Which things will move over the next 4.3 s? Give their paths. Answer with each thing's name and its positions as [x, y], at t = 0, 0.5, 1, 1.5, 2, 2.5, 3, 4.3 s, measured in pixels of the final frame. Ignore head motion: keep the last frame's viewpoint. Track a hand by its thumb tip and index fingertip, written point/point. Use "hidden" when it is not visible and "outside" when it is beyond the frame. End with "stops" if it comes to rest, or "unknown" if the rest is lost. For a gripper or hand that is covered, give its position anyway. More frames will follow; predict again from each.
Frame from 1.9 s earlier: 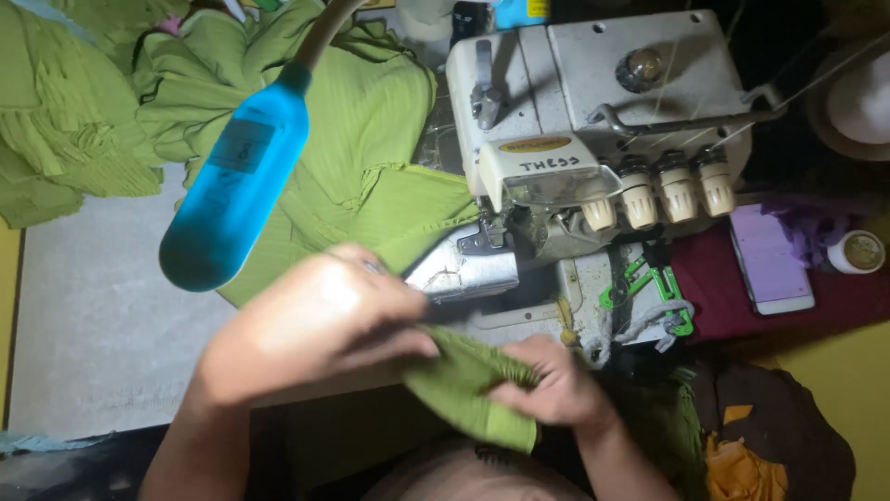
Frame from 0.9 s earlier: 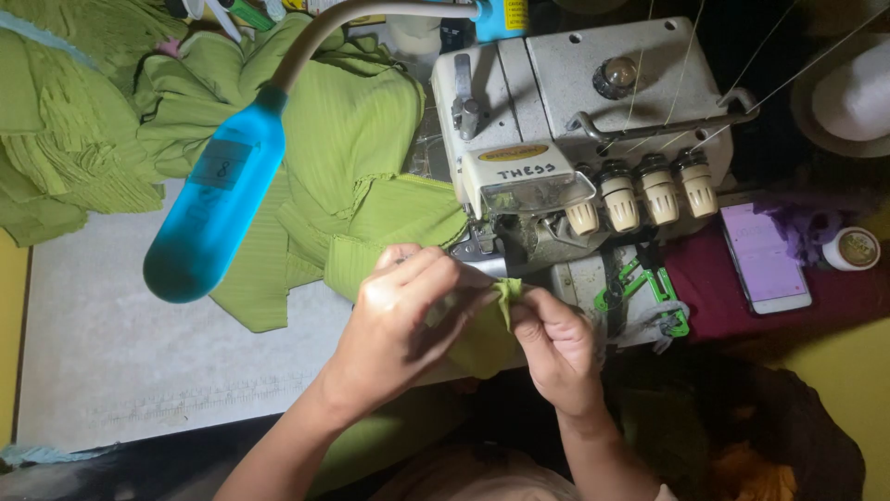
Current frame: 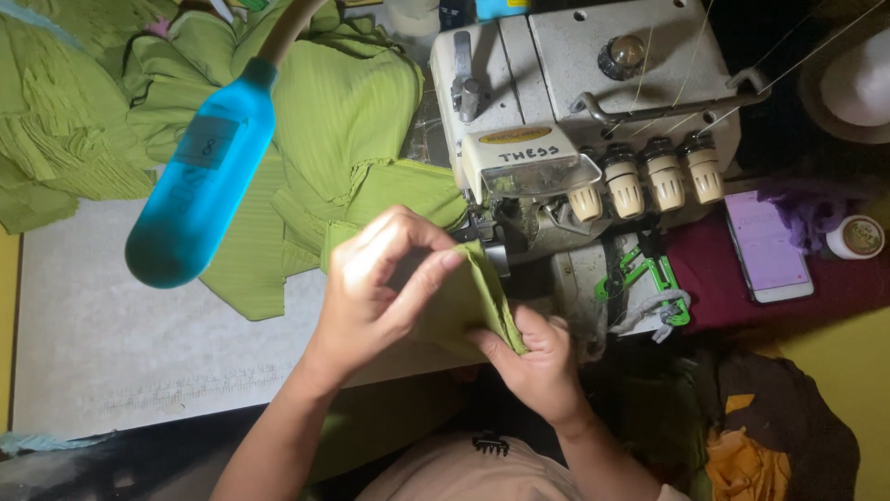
green ribbed garment: [410, 244] [417, 249] [413, 251] [414, 248] [397, 254] [397, 234] [357, 197] [380, 180]
green ribbed garment: [382, 424] [382, 424] [382, 424] [382, 424] [382, 424] [382, 424] [382, 424] [360, 436]
left hand: [458, 255]/[449, 260] [463, 257]/[448, 259] [445, 255]/[435, 263] [482, 243]/[459, 238] [480, 296]/[487, 251] [484, 306]/[469, 266] [469, 259]/[439, 195] [313, 415]/[318, 434]
right hand: [471, 333]/[486, 335] [490, 335]/[510, 312] [503, 341]/[518, 334] [481, 374]/[494, 375] [500, 398]/[518, 363] [502, 364]/[503, 339] [492, 286]/[484, 261] [405, 440]/[393, 420]

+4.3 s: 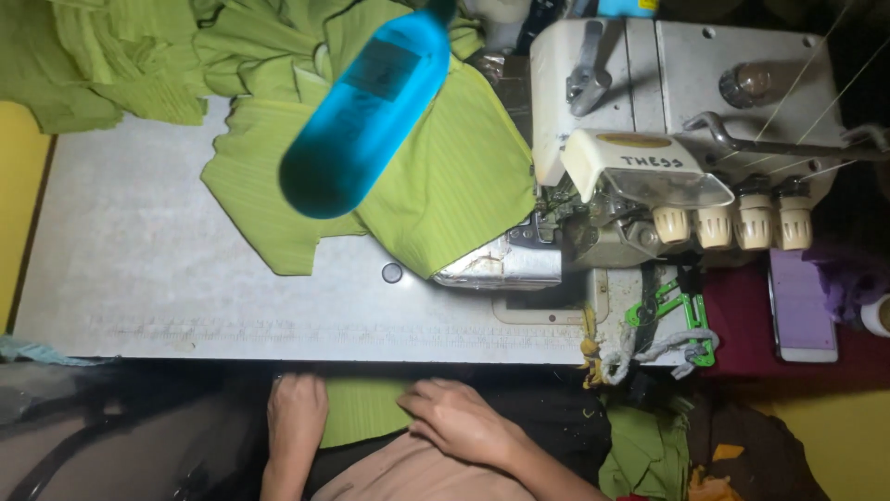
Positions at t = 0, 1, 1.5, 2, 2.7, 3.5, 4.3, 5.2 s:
green ribbed garment: [362, 411] [366, 403] [457, 247] [455, 235] [438, 258] [421, 260] [423, 242] [392, 207]
left hand: [311, 380]/[313, 399] [277, 425]/[286, 409] [405, 215]/[419, 178] [558, 284]/[540, 280] [544, 228]/[546, 227] [529, 280]/[538, 259] [537, 302]/[522, 258] [504, 178]/[473, 165]
right hand: [409, 423]/[400, 401] [430, 428]/[438, 411] [543, 292]/[565, 324] [563, 297]/[535, 303] [510, 323]/[534, 291] [499, 403]/[505, 377] [537, 351]/[535, 326] [462, 329]/[460, 317]

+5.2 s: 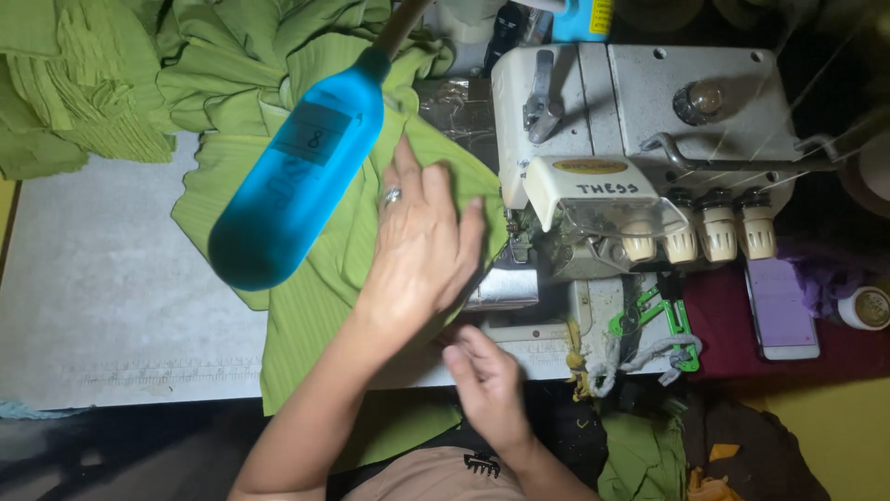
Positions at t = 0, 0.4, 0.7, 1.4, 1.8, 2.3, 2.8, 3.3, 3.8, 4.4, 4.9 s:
green ribbed garment: [362, 244] [388, 268] [399, 282] [416, 240] [407, 235] [409, 240] [417, 241] [422, 249] [411, 249] [412, 260] [409, 223]
left hand: [477, 203]/[446, 191] [532, 440]/[493, 400] [427, 396]/[409, 385] [524, 318]/[509, 303] [533, 333]/[531, 330] [509, 302]/[496, 296] [487, 270]/[478, 273] [501, 260]/[496, 258] [505, 284]/[505, 282] [522, 337]/[522, 282] [513, 313]/[504, 259]
right hand: [447, 353]/[445, 341] [375, 416]/[385, 415] [438, 455]/[465, 457] [532, 331]/[511, 324] [531, 347]/[503, 336] [505, 353]/[512, 329] [506, 355]/[524, 353] [500, 362]/[515, 338] [495, 426]/[492, 412] [523, 419]/[529, 399] [520, 356]/[519, 330]

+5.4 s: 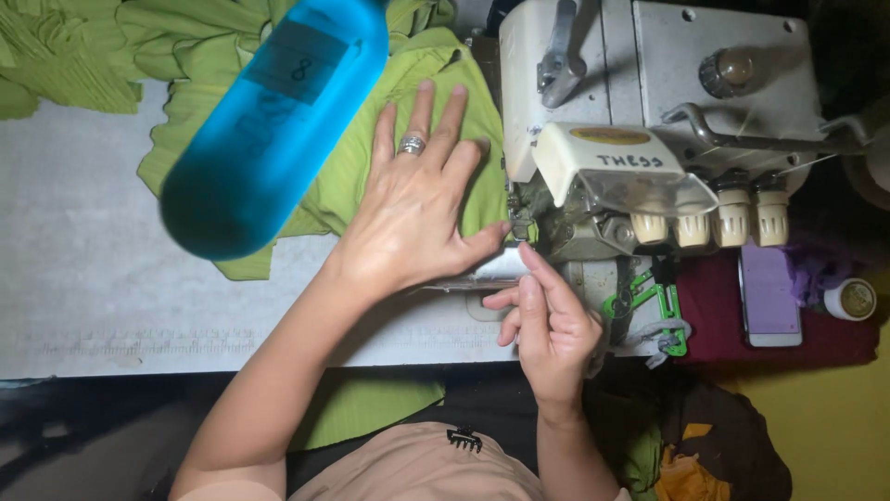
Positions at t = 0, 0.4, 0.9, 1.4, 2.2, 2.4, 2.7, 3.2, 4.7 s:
green ribbed garment: [389, 160] [429, 174] [406, 176] stops
green ribbed garment: [373, 406] [373, 406] [353, 412] [342, 413] [334, 416] [354, 409] [361, 397] [351, 405] [395, 266]
left hand: [505, 233]/[476, 157] [437, 155]/[436, 97] [323, 395]/[335, 407] [289, 379]/[289, 396] [308, 395]/[310, 391] [283, 379]/[291, 386] [290, 379]/[293, 382] [288, 378]/[285, 380] [556, 304]/[549, 305]
right hand: [528, 284]/[522, 248] [507, 337]/[503, 299] [395, 430]/[382, 399] [393, 443]/[381, 412] [384, 398]/[361, 390] [419, 352]/[420, 320] [433, 369]/[434, 363] [431, 394]/[409, 388] [559, 309]/[525, 323]

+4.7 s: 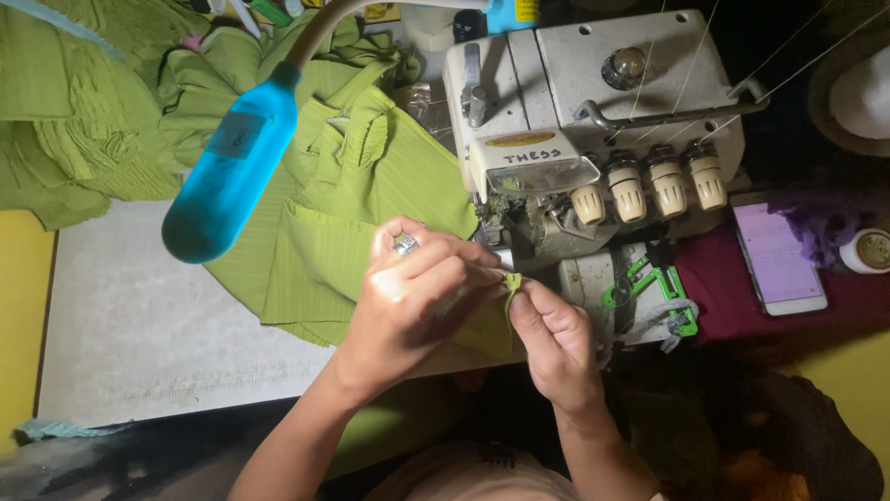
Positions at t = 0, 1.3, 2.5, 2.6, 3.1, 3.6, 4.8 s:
green ribbed garment: [369, 278] [383, 279] [381, 286] [377, 280] [355, 243] [347, 233] [393, 257]
left hand: [491, 285]/[488, 288] [462, 219]/[456, 220] [482, 300]/[493, 252] [481, 306]/[485, 269] [476, 270]/[449, 217] [454, 205]/[417, 192] [397, 270]/[376, 245]
right hand: [515, 295]/[492, 312] [515, 336]/[529, 329] [514, 378]/[529, 352] [510, 376]/[517, 355] [496, 295]/[491, 269] [472, 324]/[467, 306] [510, 297]/[508, 279]

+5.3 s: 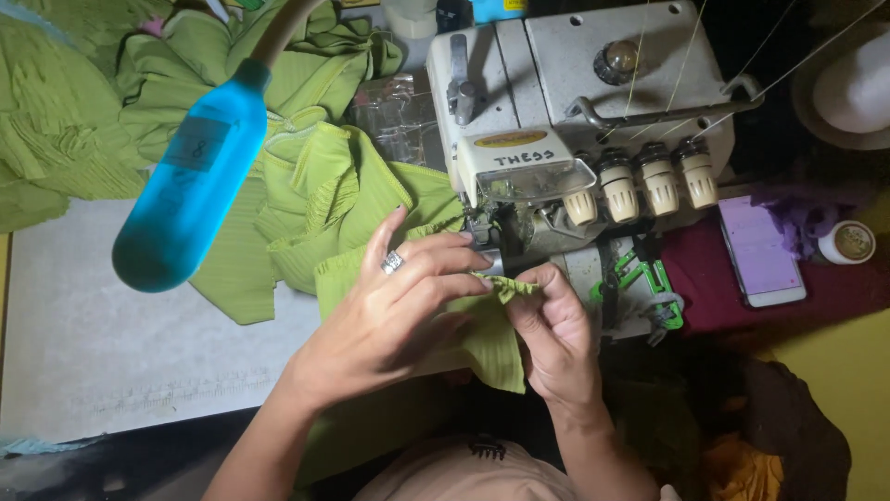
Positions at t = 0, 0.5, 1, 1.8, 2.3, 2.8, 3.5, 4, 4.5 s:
green ribbed garment: [389, 257] [390, 261] [371, 252] [396, 263] [395, 266] [382, 268] [380, 259] [369, 227] [347, 199]
left hand: [474, 336]/[478, 290] [485, 340]/[478, 334] [479, 312]/[462, 283] [432, 244]/[418, 249] [445, 254]/[433, 249] [469, 282]/[463, 268] [485, 305]/[492, 258] [480, 301]/[469, 262] [460, 232]/[428, 206]
right hand: [513, 300]/[516, 293] [509, 307]/[507, 299] [497, 340]/[485, 320] [500, 337]/[515, 323] [490, 349]/[496, 314] [486, 396]/[498, 389] [501, 395]/[503, 370] [496, 327]/[496, 300] [494, 277]/[489, 251]

